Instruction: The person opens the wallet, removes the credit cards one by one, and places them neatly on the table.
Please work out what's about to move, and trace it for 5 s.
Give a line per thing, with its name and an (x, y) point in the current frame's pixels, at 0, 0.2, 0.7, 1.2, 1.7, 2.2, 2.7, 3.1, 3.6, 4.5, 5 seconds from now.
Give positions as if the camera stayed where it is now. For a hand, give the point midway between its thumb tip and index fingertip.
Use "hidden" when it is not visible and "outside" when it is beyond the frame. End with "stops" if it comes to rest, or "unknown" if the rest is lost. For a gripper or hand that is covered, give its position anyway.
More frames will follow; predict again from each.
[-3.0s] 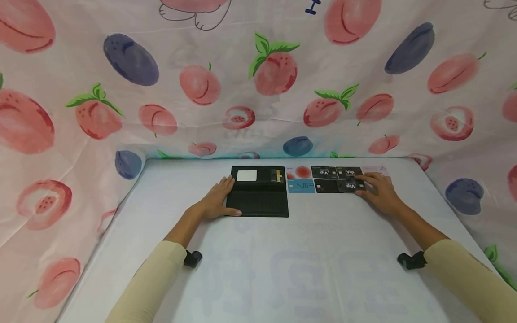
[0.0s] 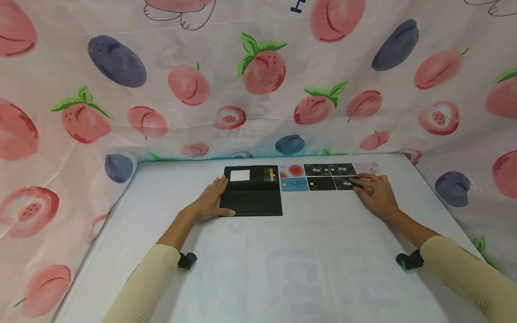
right hand: (353, 184) (353, 184) (354, 184) (356, 182) (350, 181) (340, 179) (329, 177) (321, 174) (311, 173) (298, 169) (289, 171)

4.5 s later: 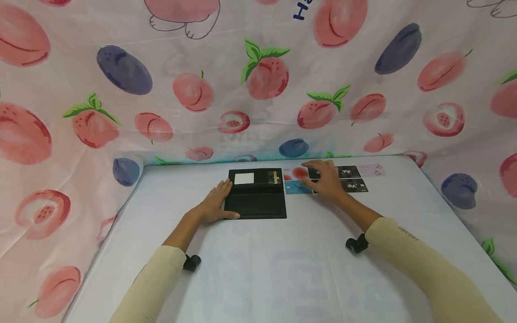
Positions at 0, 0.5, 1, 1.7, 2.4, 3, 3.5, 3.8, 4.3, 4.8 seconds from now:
right hand: (302, 172) (293, 174) (283, 175) (273, 175) (269, 176) (271, 176) (277, 175) stops

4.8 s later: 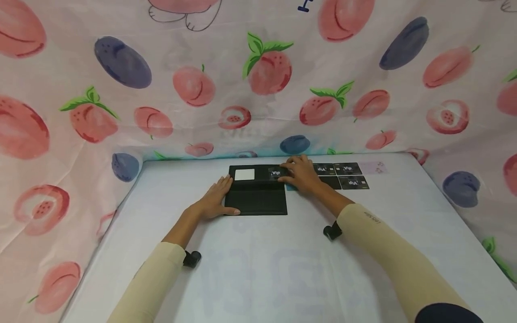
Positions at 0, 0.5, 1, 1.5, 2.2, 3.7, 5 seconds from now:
black VIP card: (278, 173) (283, 174) (292, 175) (302, 176) (321, 175) (347, 177) (369, 180)
right hand: (280, 172) (286, 172) (295, 174) (305, 173) (325, 172) (351, 175) (373, 178)

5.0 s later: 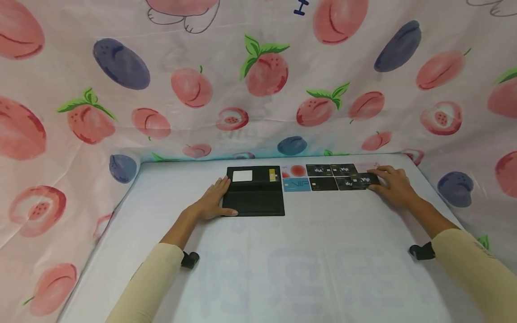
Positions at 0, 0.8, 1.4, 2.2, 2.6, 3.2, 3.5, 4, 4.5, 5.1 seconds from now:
black VIP card: (365, 180) (375, 181) stops
right hand: (370, 179) (380, 180) (384, 181) stops

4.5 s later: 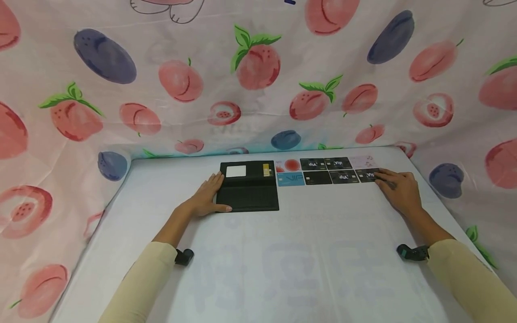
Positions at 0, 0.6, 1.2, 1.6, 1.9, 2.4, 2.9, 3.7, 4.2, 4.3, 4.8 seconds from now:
right hand: (378, 177) (378, 177) (377, 175) (378, 174) (379, 175) (373, 174) (356, 174) (334, 175) (319, 174) (316, 174) (305, 172)

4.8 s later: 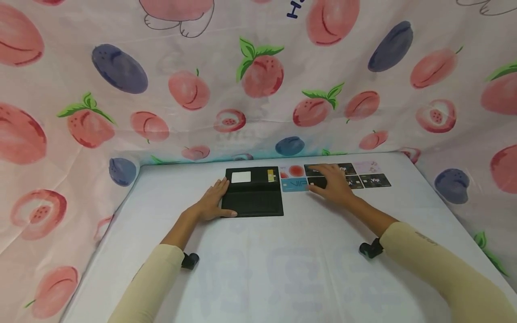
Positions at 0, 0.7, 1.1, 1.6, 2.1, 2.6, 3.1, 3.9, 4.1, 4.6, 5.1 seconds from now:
right hand: (309, 177) (295, 173) (289, 172) (282, 173) (276, 174) (272, 174) (272, 175) (275, 174) (274, 175) (276, 175) (282, 175)

